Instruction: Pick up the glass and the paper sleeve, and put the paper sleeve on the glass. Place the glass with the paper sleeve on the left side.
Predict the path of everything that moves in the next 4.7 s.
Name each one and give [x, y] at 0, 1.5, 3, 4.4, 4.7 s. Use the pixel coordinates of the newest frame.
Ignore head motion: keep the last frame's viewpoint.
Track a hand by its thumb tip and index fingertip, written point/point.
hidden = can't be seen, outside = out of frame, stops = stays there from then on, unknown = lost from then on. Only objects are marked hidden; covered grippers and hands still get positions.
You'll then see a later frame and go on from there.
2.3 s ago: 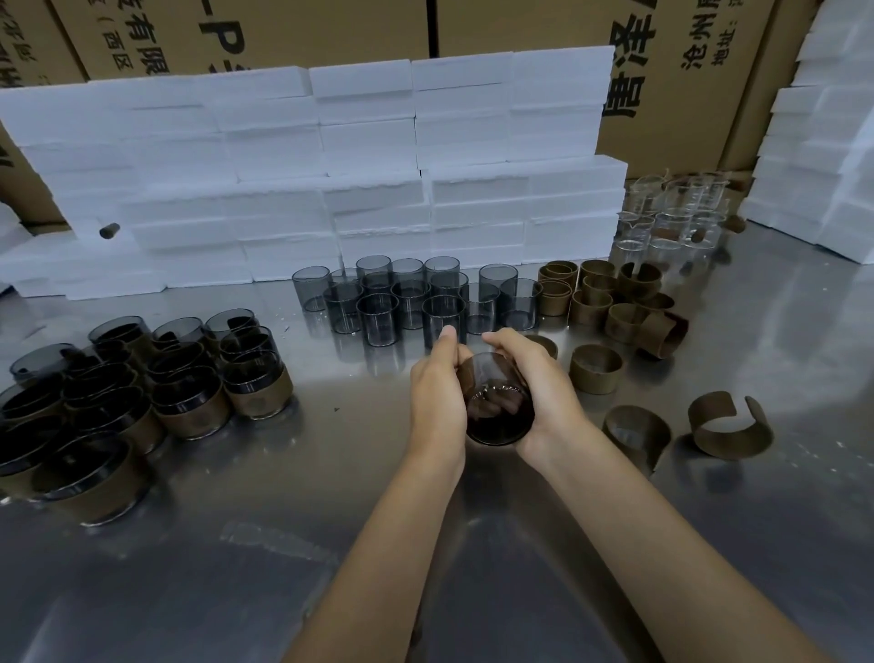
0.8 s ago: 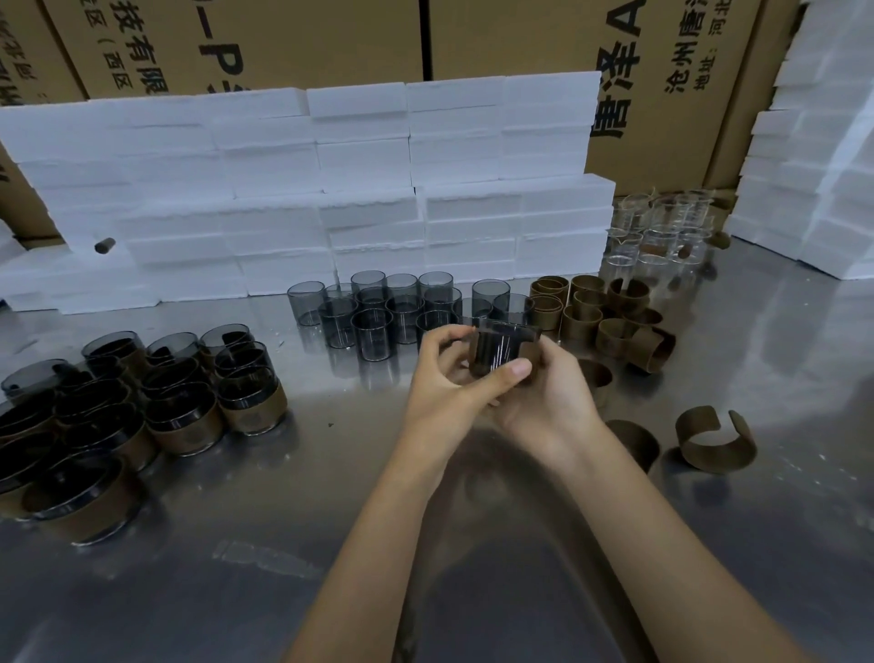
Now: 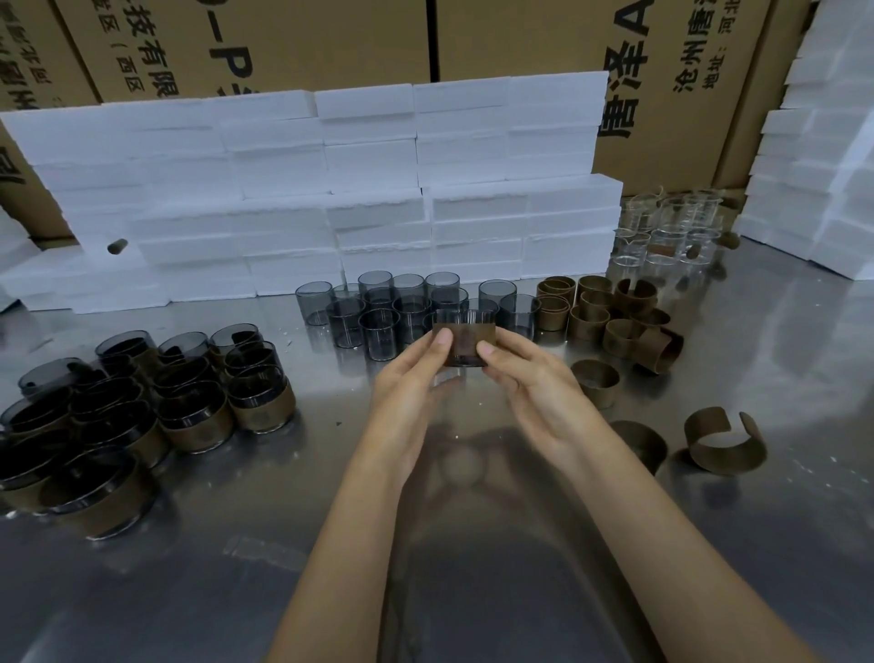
smoky glass with brown sleeve: [466, 339] [294, 370] stops
smoky gray glass: [381, 334] [381, 334] [479, 352] stops
left hand: [450, 337]/[461, 332] [341, 373]/[319, 353] [464, 346]/[468, 348] [446, 339]/[466, 335] [477, 334]/[464, 338]
right hand: [475, 351]/[472, 331] [478, 387]/[463, 383] [481, 322]/[456, 342] [492, 320]/[447, 343] [505, 320]/[467, 342]

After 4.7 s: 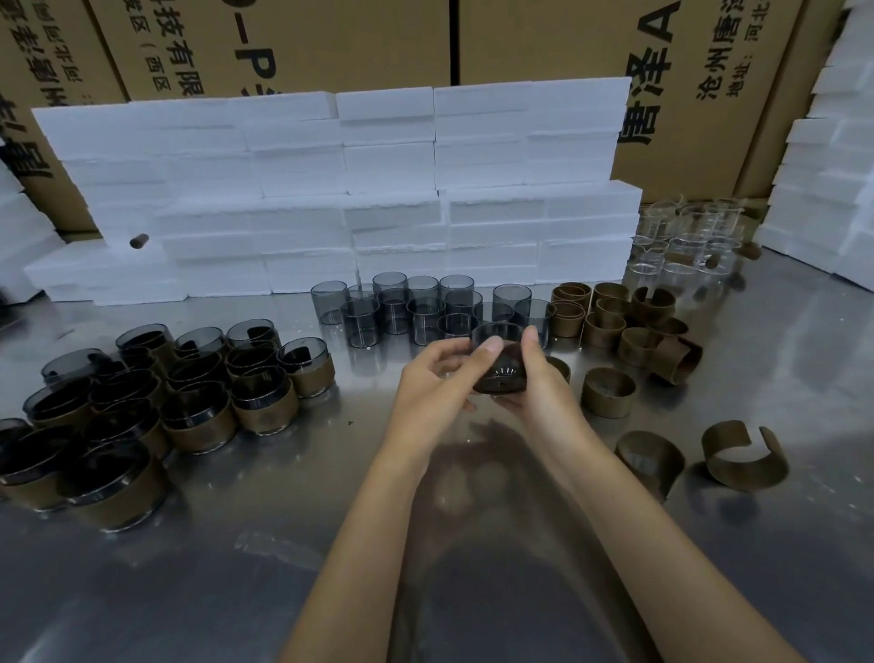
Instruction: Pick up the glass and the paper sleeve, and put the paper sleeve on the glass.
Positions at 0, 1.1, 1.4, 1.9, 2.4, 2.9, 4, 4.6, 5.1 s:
smoky gray glass: [498, 358] [492, 362] [491, 357] [496, 353] [472, 371] [486, 369] [465, 354] [486, 367] [465, 366]
brown paper sleeve: [557, 370] [557, 370] [557, 370] [557, 370] [557, 370] [557, 370] [557, 370] [542, 378] [533, 383]
left hand: [494, 339]/[480, 342] [494, 332]/[494, 365] [474, 329]/[478, 347] [491, 373]/[488, 319] [493, 354]/[473, 338] [459, 346]/[477, 328] [430, 333]/[463, 327] [482, 328]/[505, 348] [469, 341]/[463, 351]
right hand: [522, 325]/[483, 347] [512, 319]/[464, 373] [525, 333]/[487, 351] [528, 333]/[472, 363] [506, 346]/[470, 360] [512, 349]/[481, 364] [449, 370]/[478, 344] [505, 331]/[516, 378] [525, 396]/[531, 389]

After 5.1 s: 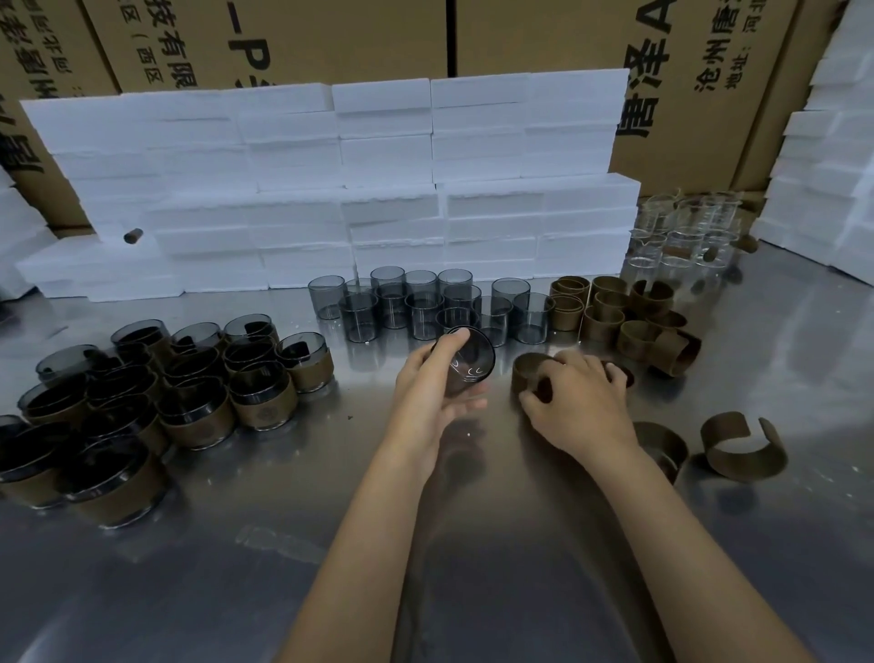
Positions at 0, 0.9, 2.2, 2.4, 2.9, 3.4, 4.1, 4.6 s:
smoky gray glass: [464, 360] [459, 357] [489, 370] [489, 368] [505, 360] [486, 396] [502, 417] [500, 392]
brown paper sleeve: [533, 376] [494, 345] [505, 368] [501, 368] [498, 372] [486, 389] [502, 405] [506, 391]
left hand: [468, 334]/[462, 345] [491, 334]/[469, 331] [509, 356]/[502, 339] [504, 360]/[495, 346] [508, 357]/[498, 336] [458, 335]/[475, 355] [480, 341]/[490, 375] [474, 308]/[483, 381]
right hand: [524, 389]/[530, 382] [471, 352]/[492, 351] [499, 311]/[472, 332] [498, 309]/[459, 345] [527, 310]/[486, 346] [490, 329]/[483, 361] [486, 347]/[487, 373] [487, 332]/[462, 362]

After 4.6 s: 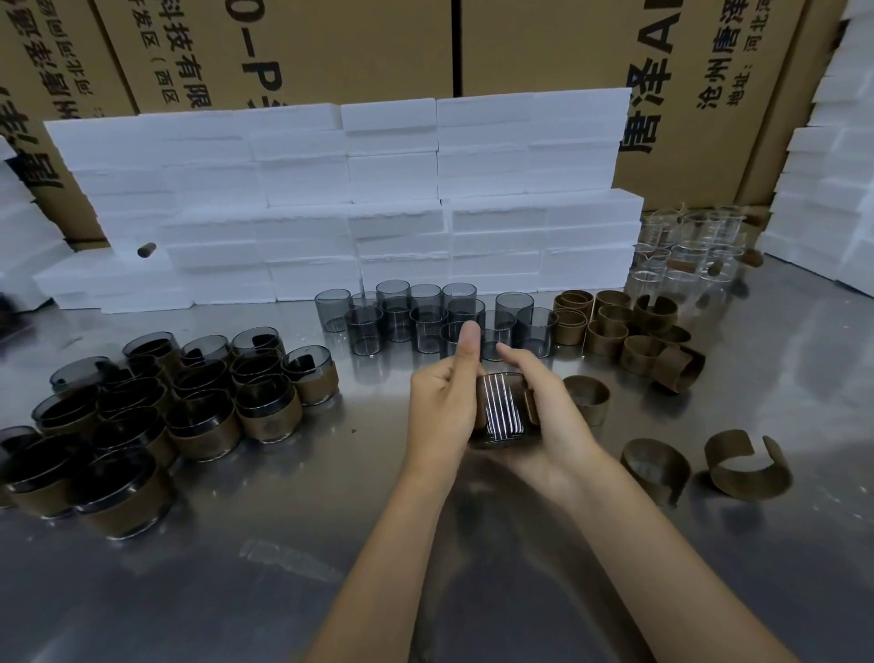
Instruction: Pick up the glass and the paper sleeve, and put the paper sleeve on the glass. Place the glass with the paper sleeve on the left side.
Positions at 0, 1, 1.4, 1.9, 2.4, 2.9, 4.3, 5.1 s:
smoky gray glass: [503, 409] [514, 385] [464, 388] [359, 387] [305, 384] stops
brown paper sleeve: [508, 407] [520, 390] [465, 399] [409, 400] [355, 400] [303, 401] stops
smoky gray glass: [460, 342] [460, 342] [460, 342] [460, 342] [460, 342] [470, 347] [499, 363] [497, 367]
smoky glass with brown sleeve: [270, 409] [270, 409] [270, 409] [270, 409] [244, 410] stops
smoky glass with brown sleeve: [205, 425] [205, 425] [205, 425] [205, 425] [181, 432] stops
left hand: [477, 326]/[485, 397] [554, 404]/[510, 349] [495, 407]/[456, 356] [384, 393]/[344, 374] [332, 382]/[273, 356] [478, 366]/[460, 338] [467, 347]/[501, 356] [505, 357]/[488, 348]
right hand: [489, 348]/[465, 378] [537, 339]/[512, 359] [510, 354]/[480, 362] [511, 361]/[491, 372] [517, 375]/[497, 387] [519, 383]/[502, 389] [525, 330]/[465, 354] [530, 342]/[489, 360]

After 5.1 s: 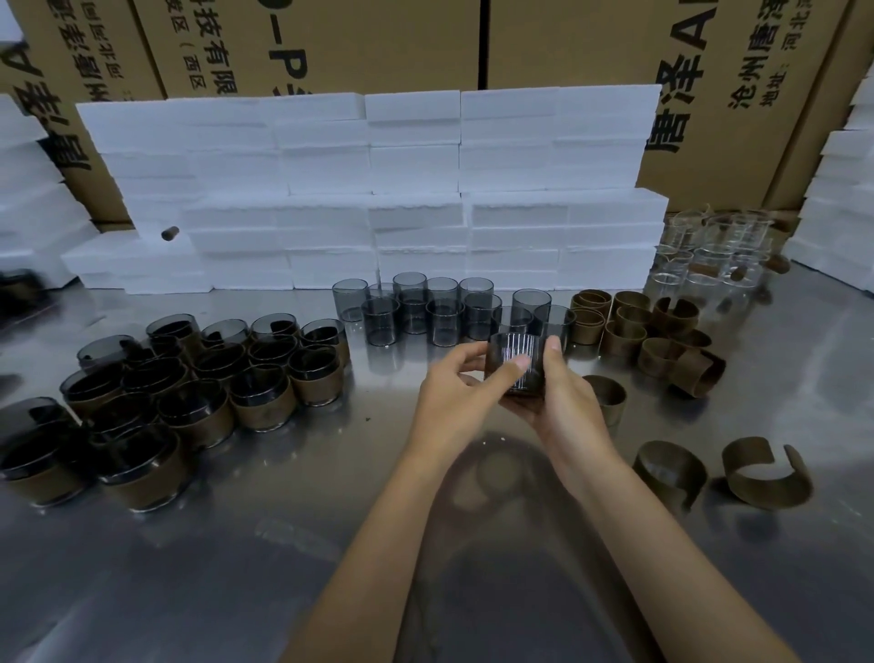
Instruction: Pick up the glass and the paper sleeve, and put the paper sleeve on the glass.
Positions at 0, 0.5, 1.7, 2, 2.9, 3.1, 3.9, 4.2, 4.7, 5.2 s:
smoky gray glass: [518, 361] [522, 359] [508, 372] [510, 371] [502, 382] [516, 373] [504, 365] [513, 371] [484, 372] [479, 372]
brown paper sleeve: [604, 399] [604, 399] [604, 399] [604, 399] [604, 399] [604, 399] [604, 399] [604, 399] [594, 398] [527, 358]
left hand: [522, 353]/[505, 343] [512, 352]/[512, 359] [491, 351]/[506, 362] [487, 331]/[507, 344] [480, 354]/[489, 346] [488, 376]/[501, 334] [476, 341]/[494, 330] [510, 350]/[520, 350] [489, 357]/[484, 341] [476, 344]/[484, 344]
right hand: [547, 339]/[504, 355] [541, 324]/[492, 351] [517, 335]/[471, 371] [533, 345]/[484, 374] [519, 358]/[490, 374] [538, 359]/[507, 370] [489, 359]/[507, 326] [527, 340]/[501, 339] [572, 406]/[606, 370] [481, 375]/[517, 336]

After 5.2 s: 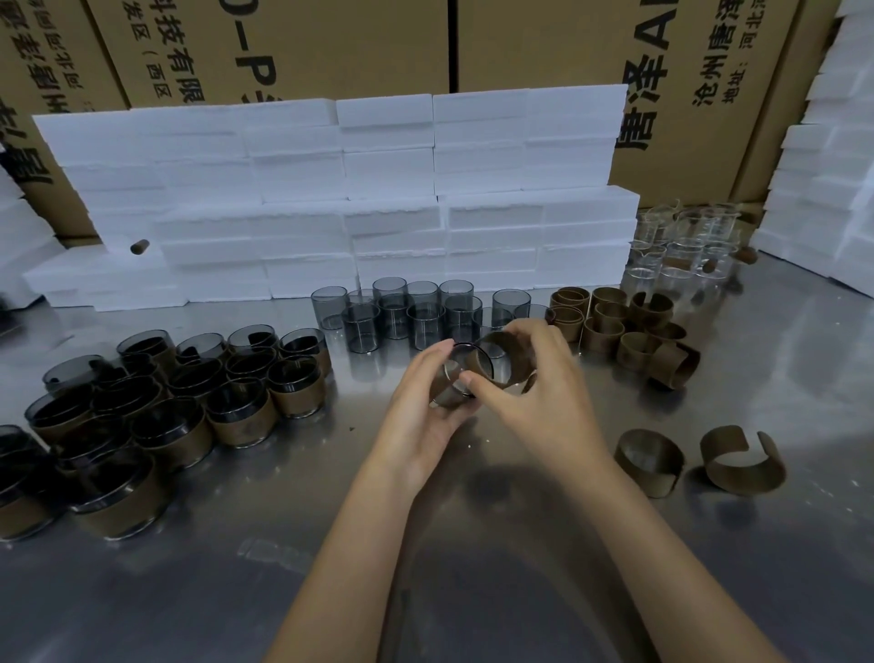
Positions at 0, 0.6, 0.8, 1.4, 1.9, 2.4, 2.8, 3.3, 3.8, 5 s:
smoky gray glass: [460, 376] [474, 375] [490, 385] [502, 383] [504, 381] [479, 406] [504, 417] [508, 431] [511, 431] [510, 419]
brown paper sleeve: [507, 360] [488, 370] [503, 385] [503, 388] [502, 388] [480, 399] [505, 412] [508, 420] stops
left hand: [456, 348]/[466, 347] [495, 365]/[483, 351] [515, 375]/[505, 358] [510, 378]/[506, 359] [505, 364]/[504, 375] [449, 356]/[470, 380] [484, 360]/[507, 380] [493, 365]/[501, 390] [491, 355]/[498, 392] [471, 327]/[482, 393]
right hand: [463, 379]/[497, 338] [496, 332]/[494, 333] [499, 327]/[472, 358] [528, 321]/[485, 358] [530, 327]/[502, 366] [480, 364]/[470, 370] [499, 353]/[505, 378] [489, 370]/[497, 388] [484, 360]/[499, 386] [507, 338]/[498, 371]

